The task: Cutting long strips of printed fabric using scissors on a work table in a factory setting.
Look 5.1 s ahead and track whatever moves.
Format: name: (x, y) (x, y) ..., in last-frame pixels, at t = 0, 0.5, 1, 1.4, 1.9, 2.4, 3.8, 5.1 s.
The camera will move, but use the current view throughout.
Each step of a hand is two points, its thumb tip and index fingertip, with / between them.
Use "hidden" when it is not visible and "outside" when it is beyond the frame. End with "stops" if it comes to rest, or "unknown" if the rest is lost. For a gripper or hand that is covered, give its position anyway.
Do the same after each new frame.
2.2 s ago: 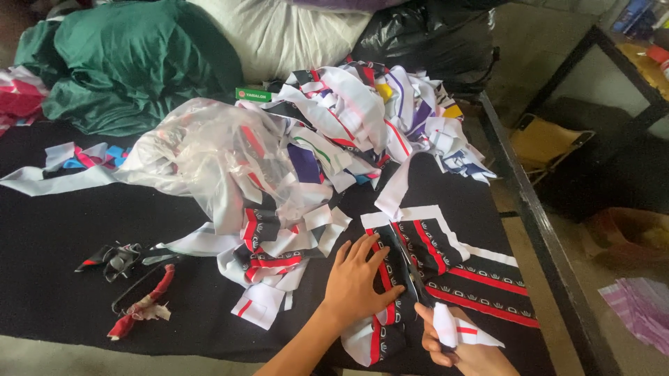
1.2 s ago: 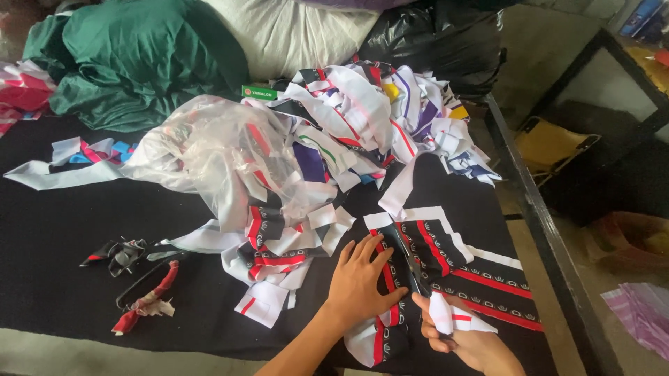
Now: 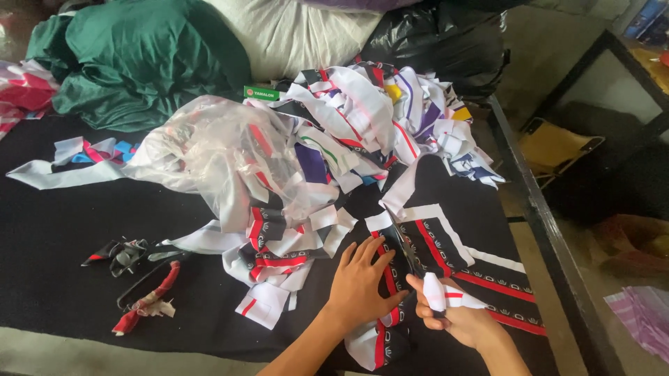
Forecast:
large black-handled scissors: (414, 259) (416, 262) (507, 280) (492, 279) (520, 285) (549, 279) (475, 303) (520, 295)
narrow red and black printed strip: (389, 295) (383, 294) (375, 309) (379, 278) hidden hidden hidden hidden
printed strip with white border: (432, 241) (432, 241) (432, 241) (432, 241) (444, 243) (384, 188) hidden hidden
wide double-striped printed fabric panel: (495, 289) (495, 289) (495, 289) (495, 289) (495, 289) (495, 289) outside (455, 335)
left hand: (406, 294)/(392, 252) (395, 279)/(388, 252) (373, 321)/(376, 300) (353, 265)/(354, 264) (443, 263)/(434, 233) (386, 220)/(381, 201) outside/(373, 342) (433, 351)/(409, 344)
right hand: (409, 278)/(431, 300) (432, 284)/(431, 306) (507, 310)/(493, 318) (474, 297)/(474, 322) (485, 295)/(477, 316) (499, 292)/(490, 313) (405, 372)/outside (468, 358)/(478, 347)

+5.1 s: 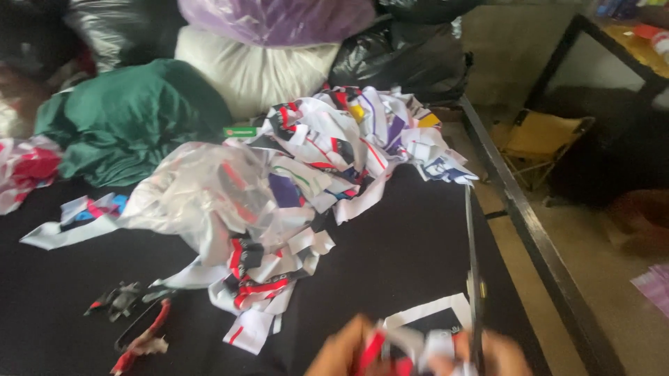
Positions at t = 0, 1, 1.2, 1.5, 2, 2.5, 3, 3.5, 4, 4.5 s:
large black-handled scissors: (476, 292) (478, 258) (474, 257) (472, 256) (464, 256) stops
wide double-striped printed fabric panel: (418, 339) (414, 246) (399, 242) (383, 242) (383, 242) (393, 250) (399, 266) (407, 288) (426, 72) (389, 248)
left hand: (394, 358)/(371, 353) (416, 308)/(422, 303) (371, 293)/(384, 280) (462, 313)/(462, 289) (436, 315)/(433, 301) (374, 305)/(370, 313) unknown
right hand: (442, 362)/(451, 350) (473, 288)/(492, 301) (482, 293)/(492, 296) (483, 291)/(489, 295) (497, 259)/(499, 254) (387, 351)/(407, 299) unknown

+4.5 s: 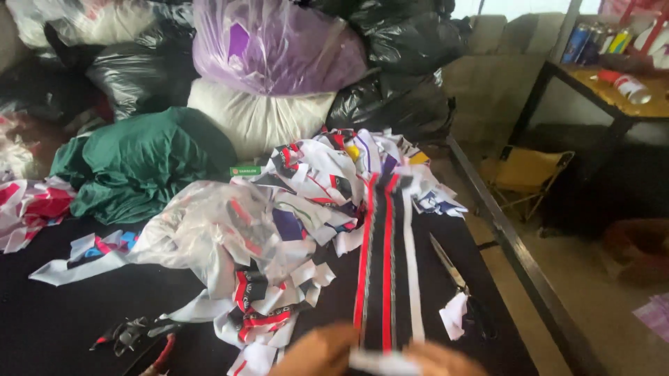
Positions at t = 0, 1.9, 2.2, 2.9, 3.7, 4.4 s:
wide double-striped printed fabric panel: (387, 266) (398, 256) (393, 242) (406, 291) stops
right hand: (420, 358)/(402, 343) (372, 179)/(377, 182) (385, 272)/(388, 246) (453, 305)/(465, 304) (460, 307)/(472, 301) (458, 308)/(476, 322)

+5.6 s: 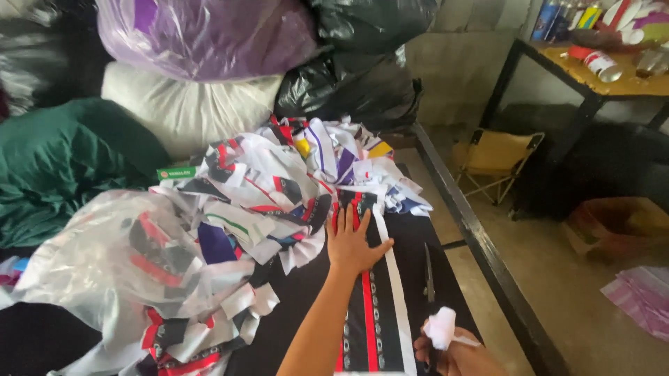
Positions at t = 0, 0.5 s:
left hand: (392, 239)/(367, 209) (375, 223)/(355, 207)
right hand: (431, 332)/(424, 327) (447, 311)/(434, 321)

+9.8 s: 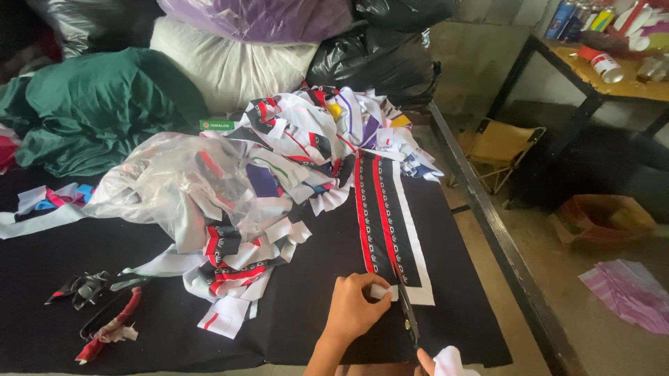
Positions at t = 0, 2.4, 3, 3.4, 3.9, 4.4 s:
large black-handled scissors: (409, 316) (411, 301) (410, 298) stops
left hand: (391, 294)/(390, 293) (393, 292)/(383, 261) stops
right hand: (421, 367)/(425, 349) (445, 354)/(420, 355) (423, 338)/(425, 362) (435, 353)/(413, 343) (440, 351)/(412, 330) (424, 338)/(419, 350)

